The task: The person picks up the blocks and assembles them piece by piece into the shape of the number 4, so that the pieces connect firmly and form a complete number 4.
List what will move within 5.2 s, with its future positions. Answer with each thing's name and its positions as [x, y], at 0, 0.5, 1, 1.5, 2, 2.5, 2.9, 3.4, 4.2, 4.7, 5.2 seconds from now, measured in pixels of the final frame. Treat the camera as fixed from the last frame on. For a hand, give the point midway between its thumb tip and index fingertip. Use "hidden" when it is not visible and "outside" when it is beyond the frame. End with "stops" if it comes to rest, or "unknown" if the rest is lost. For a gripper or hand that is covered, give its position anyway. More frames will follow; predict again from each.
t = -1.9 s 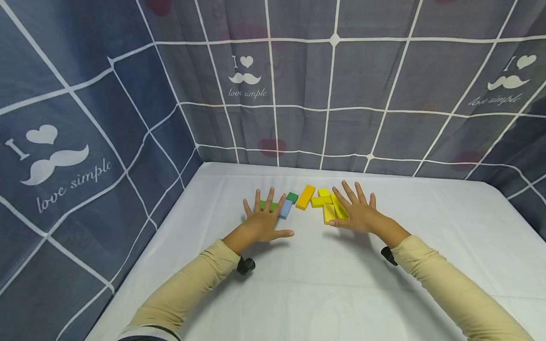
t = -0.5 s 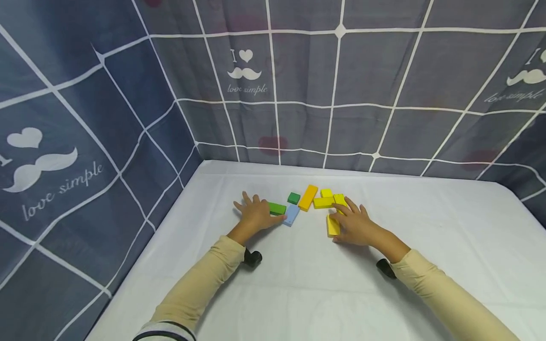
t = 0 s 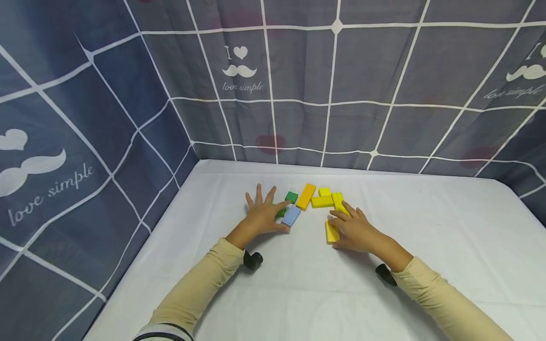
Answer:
light blue rectangular block: [291, 216] [292, 215] [285, 240] [294, 265] [301, 271] [308, 284] [310, 288] [309, 294] stops
pale yellow rectangular block: [332, 232] [333, 233] [331, 233] [321, 241] [317, 242] [310, 253] [308, 257] stops
left hand: [288, 217] [291, 220] [284, 243] [292, 269] [296, 274] [303, 287] [304, 290] [305, 297] [309, 287] stops
right hand: [331, 237] [332, 238] [330, 238] [321, 245] [320, 247] [312, 256] [310, 257] [311, 262] stops

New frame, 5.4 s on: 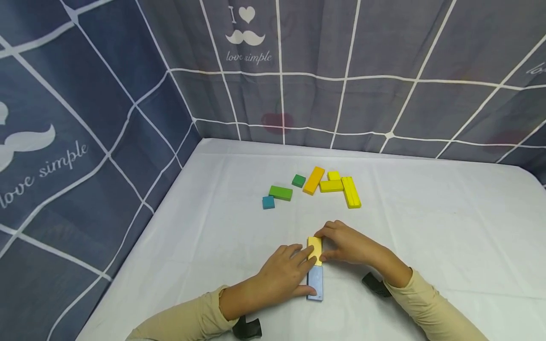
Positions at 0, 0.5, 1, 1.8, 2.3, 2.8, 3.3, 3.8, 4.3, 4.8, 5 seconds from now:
small dark green square block: [299, 180] [299, 180] [299, 180] [296, 181] [297, 192] [306, 214] [310, 221] [314, 229] stops
left hand: [315, 279] [314, 280] [314, 281] [312, 280] [313, 279] [314, 278] [315, 277] [316, 277] [315, 277] [316, 269] [316, 266]
right hand: [318, 252] [324, 227] [319, 179] [297, 180] [297, 196] [307, 218] [313, 224] [317, 231] stops

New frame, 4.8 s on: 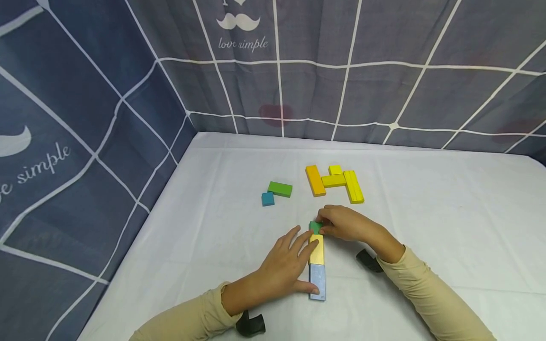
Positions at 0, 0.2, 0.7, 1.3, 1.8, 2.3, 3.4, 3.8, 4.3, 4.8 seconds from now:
medium yellow rectangular block: [334, 180] [334, 180] [334, 180] [334, 180] [332, 181] [336, 191] [336, 223] [336, 228] stops
right hand: [318, 231] [318, 232] [319, 231] [324, 201] [332, 195] [337, 196] [343, 232] stops

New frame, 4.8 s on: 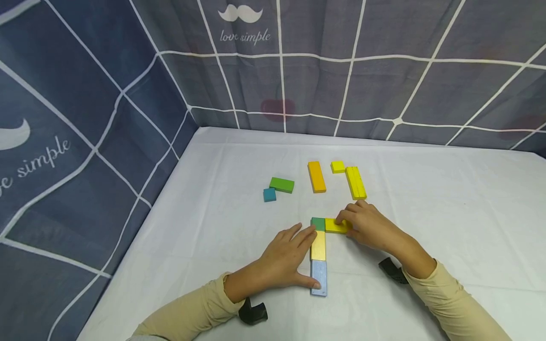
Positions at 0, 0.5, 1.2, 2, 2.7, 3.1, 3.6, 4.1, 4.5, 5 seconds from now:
long bright yellow block: [356, 182] [356, 182] [356, 182] [348, 184] [318, 193] [310, 199] [315, 201] stops
long orange block: [317, 176] [317, 176] [317, 176] [317, 176] [305, 180] [299, 182] stops
small yellow square block: [338, 167] [338, 167] [338, 167] [338, 167] [319, 165] stops
right hand: [343, 232] [340, 223] [350, 193] [351, 184] [319, 193] [312, 197] [315, 200] [317, 200] [316, 206] [319, 226]

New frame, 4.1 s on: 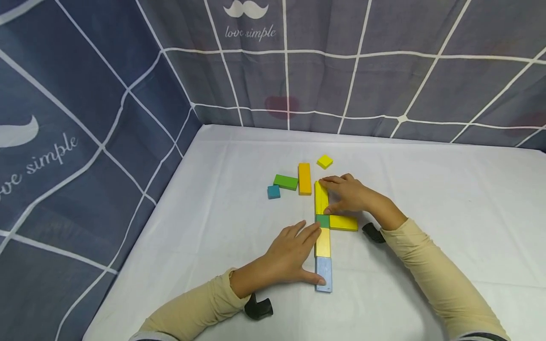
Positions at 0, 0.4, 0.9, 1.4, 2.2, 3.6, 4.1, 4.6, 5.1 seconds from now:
light green rectangular block: [286, 182] [286, 182] [286, 182] [286, 182] [286, 182] [288, 185] [289, 200] [303, 217] [303, 218]
right hand: [321, 197] [321, 203] [324, 223] [323, 241] [323, 242] unknown

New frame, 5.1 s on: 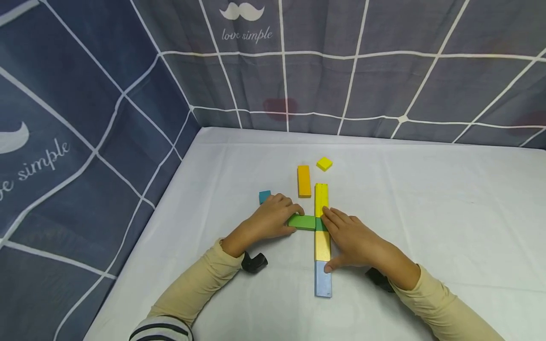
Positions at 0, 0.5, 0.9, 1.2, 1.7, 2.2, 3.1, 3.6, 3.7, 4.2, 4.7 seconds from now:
small teal square block: [264, 196] [264, 196] [264, 196] [264, 196] [265, 199] [278, 215] stops
left hand: [297, 224] [297, 219] [278, 198] [267, 200] [264, 201] [277, 217] [279, 216] [281, 216] [281, 215] [285, 197] [303, 179]

